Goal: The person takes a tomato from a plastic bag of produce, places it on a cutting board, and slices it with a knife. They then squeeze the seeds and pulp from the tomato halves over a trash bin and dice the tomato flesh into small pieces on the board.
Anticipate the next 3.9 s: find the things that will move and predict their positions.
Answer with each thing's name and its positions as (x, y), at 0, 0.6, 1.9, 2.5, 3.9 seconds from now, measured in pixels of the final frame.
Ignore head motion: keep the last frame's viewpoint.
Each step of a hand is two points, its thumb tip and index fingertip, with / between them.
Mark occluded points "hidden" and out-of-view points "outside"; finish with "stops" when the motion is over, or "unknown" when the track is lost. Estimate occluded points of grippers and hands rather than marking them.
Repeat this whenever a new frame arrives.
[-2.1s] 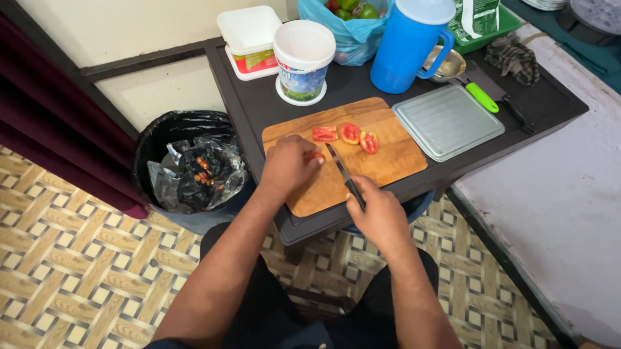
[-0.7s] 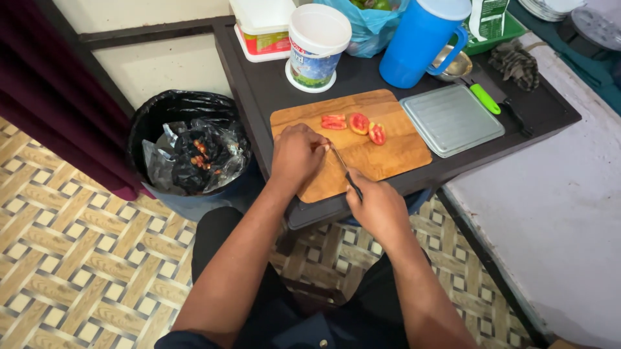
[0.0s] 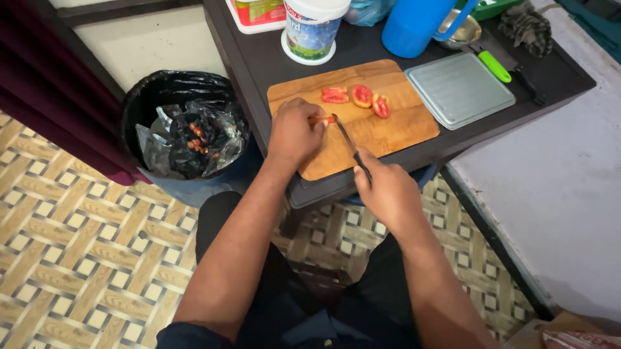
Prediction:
small black-handled knife: (353, 151) (342, 145) (340, 148) (349, 156) (344, 152)
right hand: (357, 169)/(360, 149) (344, 161)/(342, 144) (342, 166)/(343, 147) (352, 174)/(356, 149) (349, 170)/(351, 149)

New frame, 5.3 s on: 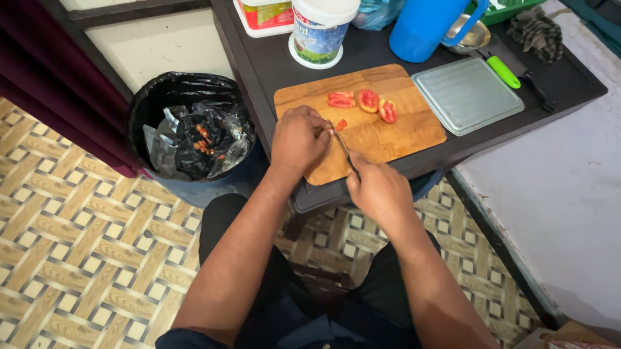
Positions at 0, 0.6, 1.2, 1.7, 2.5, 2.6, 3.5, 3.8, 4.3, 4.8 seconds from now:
small black-handled knife: (346, 154) (353, 162) (350, 166) (348, 160) (349, 168) (351, 162) (363, 161) (367, 149) (382, 152) (371, 160)
thin tomato strip: (328, 129) (329, 129) (329, 130) (328, 130) (330, 129) (330, 129) (334, 127) (341, 125) (349, 128) (349, 128)
left hand: (328, 132)/(328, 129) (327, 135)/(326, 128) (328, 134)/(326, 129) (324, 133)/(324, 128) (324, 132)/(323, 129) (324, 132)/(323, 129) (324, 131)/(324, 128) (333, 128)/(335, 123) (328, 106)/(335, 95) (339, 108)/(337, 99)
right hand: (351, 172)/(351, 151) (356, 181)/(361, 160) (355, 188)/(356, 165) (351, 178)/(355, 157) (355, 188)/(358, 167) (354, 183)/(359, 163) (365, 184)/(367, 163) (372, 166)/(375, 148) (383, 171)/(386, 150) (376, 180)/(377, 163)

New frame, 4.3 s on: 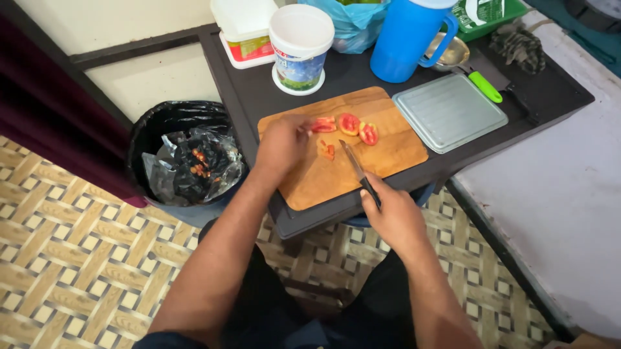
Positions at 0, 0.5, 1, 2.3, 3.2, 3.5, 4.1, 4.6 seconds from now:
small black-handled knife: (360, 174) (349, 183) (343, 174) (335, 178) (319, 157) (337, 186) (329, 173) (324, 166)
red tomato wedge: (323, 128) (325, 128) (308, 149) (313, 155) stops
left hand: (306, 132)/(313, 121) (318, 132)/(316, 124) (303, 157)/(302, 149) (315, 161)/(311, 151) stops
right hand: (362, 192)/(364, 172) (354, 202)/(355, 184) (346, 193)/(347, 178) (339, 199)/(343, 172) (324, 178)/(325, 159) (342, 211)/(345, 190) (332, 192)/(332, 171) (329, 186)/(330, 165)

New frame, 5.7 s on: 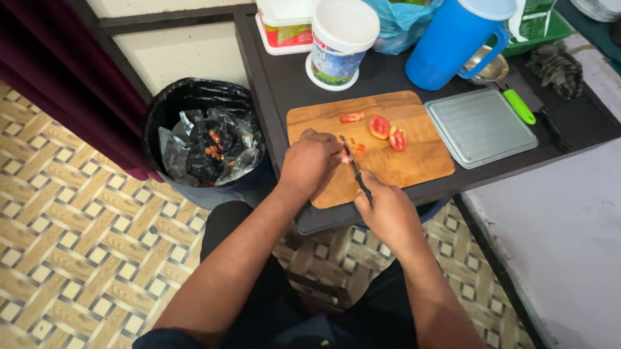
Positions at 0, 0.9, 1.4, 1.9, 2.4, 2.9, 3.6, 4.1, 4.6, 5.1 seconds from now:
small black-handled knife: (356, 172) (353, 166) (360, 181) (385, 200) (370, 186) (355, 165) (367, 180) (375, 171) (371, 187) (361, 172)
left hand: (344, 160)/(339, 154) (345, 164)/(343, 157) (346, 166)/(344, 158) (338, 155)/(349, 141) (346, 164)/(343, 156) (346, 157)/(347, 154) (338, 150)/(334, 144) (350, 152)/(345, 145) (350, 156)/(352, 153) (349, 156)/(349, 152)
right hand: (359, 191)/(363, 171) (358, 192)/(361, 167) (362, 204)/(367, 185) (385, 224)/(392, 201) (372, 208)/(377, 185) (360, 191)/(365, 169) (368, 205)/(375, 183) (377, 192)/(384, 172) (372, 206)/(377, 184) (365, 196)/(368, 174)

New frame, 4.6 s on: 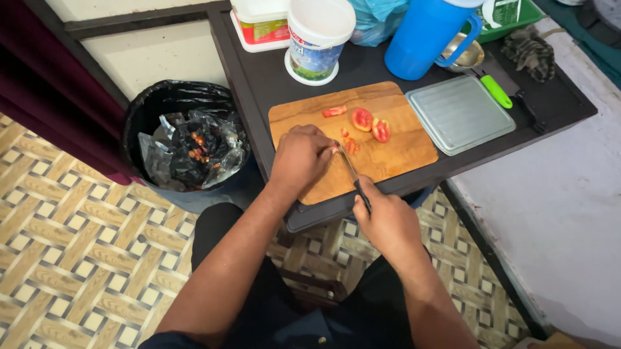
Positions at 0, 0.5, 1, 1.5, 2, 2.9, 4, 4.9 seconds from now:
small black-handled knife: (355, 179) (345, 165) (356, 166) (346, 170) (352, 182) (338, 159) (345, 174) (348, 168)
red tomato wedge: (337, 146) (332, 146) (329, 147) (331, 146) (330, 144) (328, 146) stops
left hand: (332, 150)/(334, 147) (332, 150)/(332, 145) (331, 150)/(328, 140) (328, 148)/(330, 146) (327, 147)/(327, 144) (327, 149)/(327, 146) (324, 148)/(326, 146) (322, 147)/(321, 145)
right hand: (357, 198)/(362, 176) (350, 189)/(352, 167) (359, 193)/(363, 172) (349, 188)/(352, 167) (355, 208)/(357, 184) (342, 180)/(346, 159) (349, 196)/(351, 172) (351, 193)/(355, 172)

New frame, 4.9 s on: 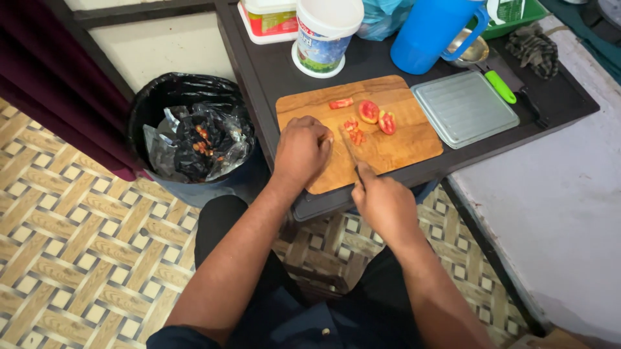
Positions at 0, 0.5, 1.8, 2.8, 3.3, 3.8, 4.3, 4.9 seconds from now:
small black-handled knife: (353, 161) (350, 166) (354, 161) (337, 158) (353, 163) (342, 166) (334, 153) (376, 172)
right hand: (356, 185)/(361, 165) (351, 187)/(356, 166) (353, 183)/(361, 163) (341, 180)/(344, 159) (356, 186)/(361, 166) (345, 186)/(351, 166) (336, 173)/(340, 158) (377, 190)/(383, 172)

